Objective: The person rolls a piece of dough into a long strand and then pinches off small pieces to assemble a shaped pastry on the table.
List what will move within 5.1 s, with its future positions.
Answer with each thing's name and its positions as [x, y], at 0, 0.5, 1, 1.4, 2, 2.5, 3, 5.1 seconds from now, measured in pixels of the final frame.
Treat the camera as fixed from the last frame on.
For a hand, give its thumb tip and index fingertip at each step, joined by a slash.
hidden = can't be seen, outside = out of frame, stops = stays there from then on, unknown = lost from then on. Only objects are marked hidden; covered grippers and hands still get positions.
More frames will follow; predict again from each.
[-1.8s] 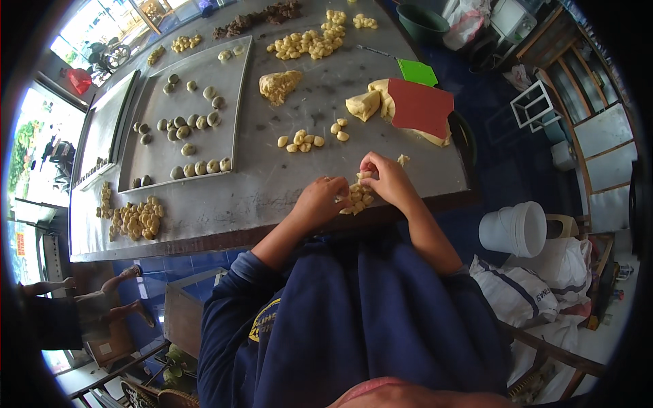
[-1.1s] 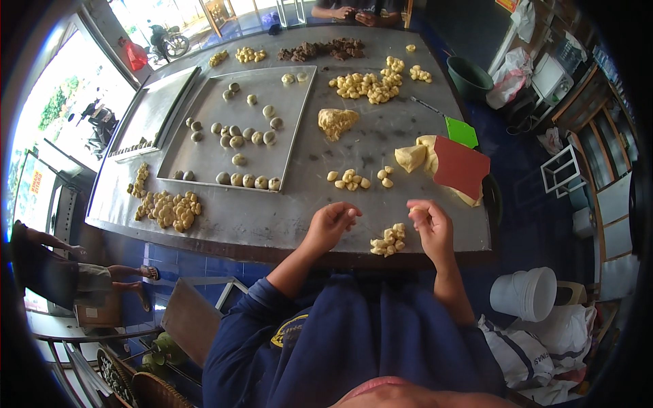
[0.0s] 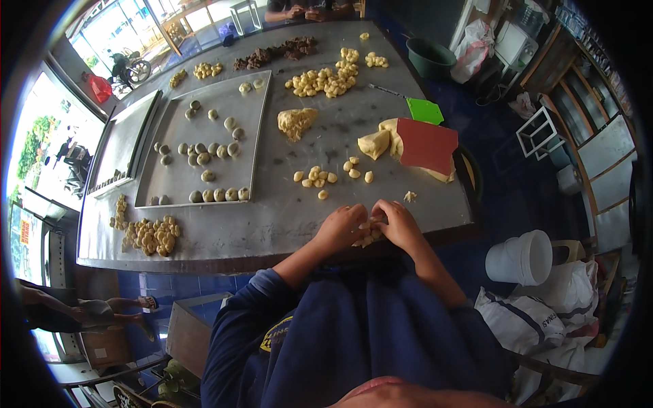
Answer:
left hand: [367, 232]/[362, 219] [338, 200]/[343, 199] [330, 205]/[335, 196] [346, 212]/[338, 183] [325, 203]/[330, 199] [311, 203]/[317, 187] [340, 228]/[341, 213] [357, 249]/[358, 239]
right hand: [376, 222]/[373, 212] [377, 202]/[376, 197] [377, 202]/[374, 197] [366, 203]/[363, 195] [380, 198]/[373, 193] [398, 192]/[391, 184] [367, 223]/[362, 207] [379, 242]/[378, 235]

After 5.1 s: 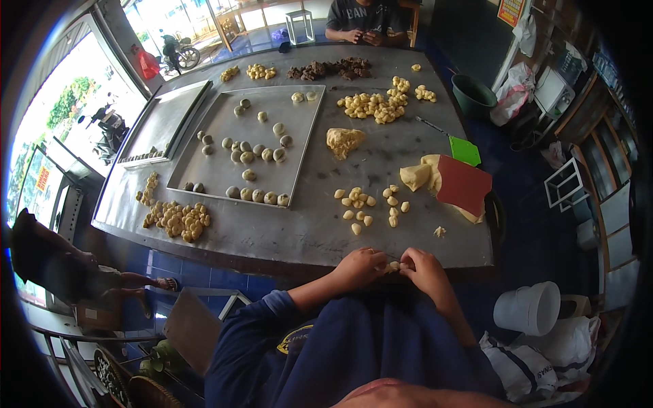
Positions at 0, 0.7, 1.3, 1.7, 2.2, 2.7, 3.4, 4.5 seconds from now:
handful of small dough balls: hidden hidden hidden hidden [372, 208] [372, 208] [352, 202] [385, 223]
small dough ball: [403, 266] [422, 235] [407, 230] [407, 230] [407, 230] [407, 230] hidden hidden
small dough ball: [394, 267] [394, 267] [394, 267] [392, 265] [342, 241] [348, 235] hidden hidden
left hand: [381, 273]/[383, 263] [360, 232]/[362, 226] [371, 241]/[374, 225] [391, 274]/[398, 260] [349, 239]/[352, 234] [355, 233]/[361, 225] [273, 238]/[276, 229] [275, 242]/[279, 235]
right hand: [402, 270]/[403, 263] [417, 237]/[414, 226] [414, 246]/[409, 232] [412, 249]/[410, 235] [411, 245]/[408, 231] [405, 247]/[411, 217] [342, 246]/[334, 214] [386, 238]/[385, 214]

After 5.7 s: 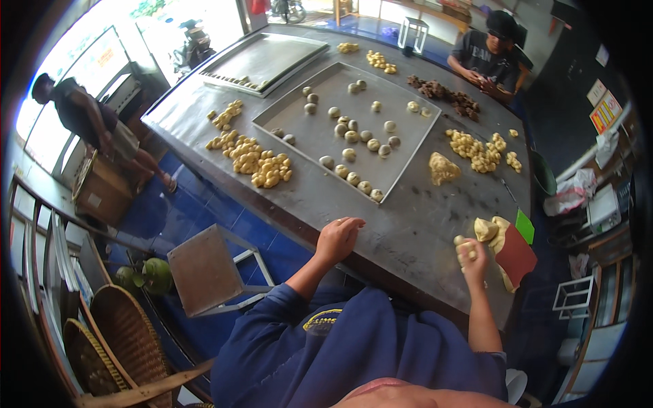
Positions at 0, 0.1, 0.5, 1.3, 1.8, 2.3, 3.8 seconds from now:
large wedge of pale dough: [485, 230] [485, 230] [485, 230] [485, 230] [485, 230] [485, 228] [430, 263]
handful of small dough balls: [466, 248] [478, 240] [435, 253] hidden hidden hidden hidden
left hand: [355, 227]/[361, 223] [355, 228]/[360, 223] [359, 230]/[366, 225] [356, 231]/[363, 227] [347, 225]/[353, 221] [342, 222]/[348, 219] [419, 244]/[417, 240]
right hand: [463, 248]/[465, 241] [487, 232]/[476, 229] [440, 230]/[426, 242] [326, 160]/[322, 142] [504, 269]/[505, 259] [465, 228]/[480, 217] [432, 269]/[426, 260]

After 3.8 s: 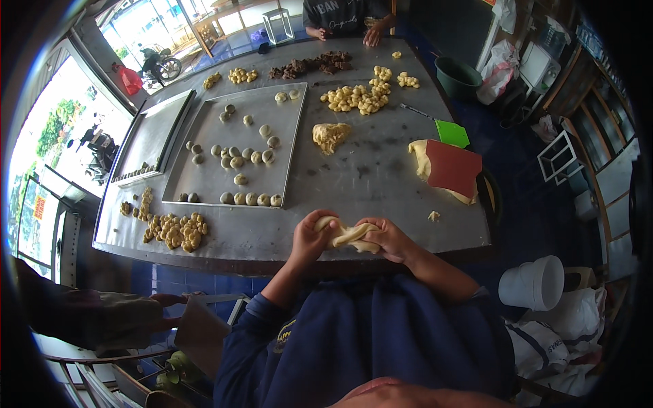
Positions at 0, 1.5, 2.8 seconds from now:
large wedge of pale dough: [350, 235] [355, 224] [354, 196]
left hand: [336, 221]/[335, 217] [382, 240]/[370, 208] [346, 168]/[333, 146]
right hand: [364, 235]/[354, 230] [403, 239]/[409, 214] [356, 174]/[362, 145]

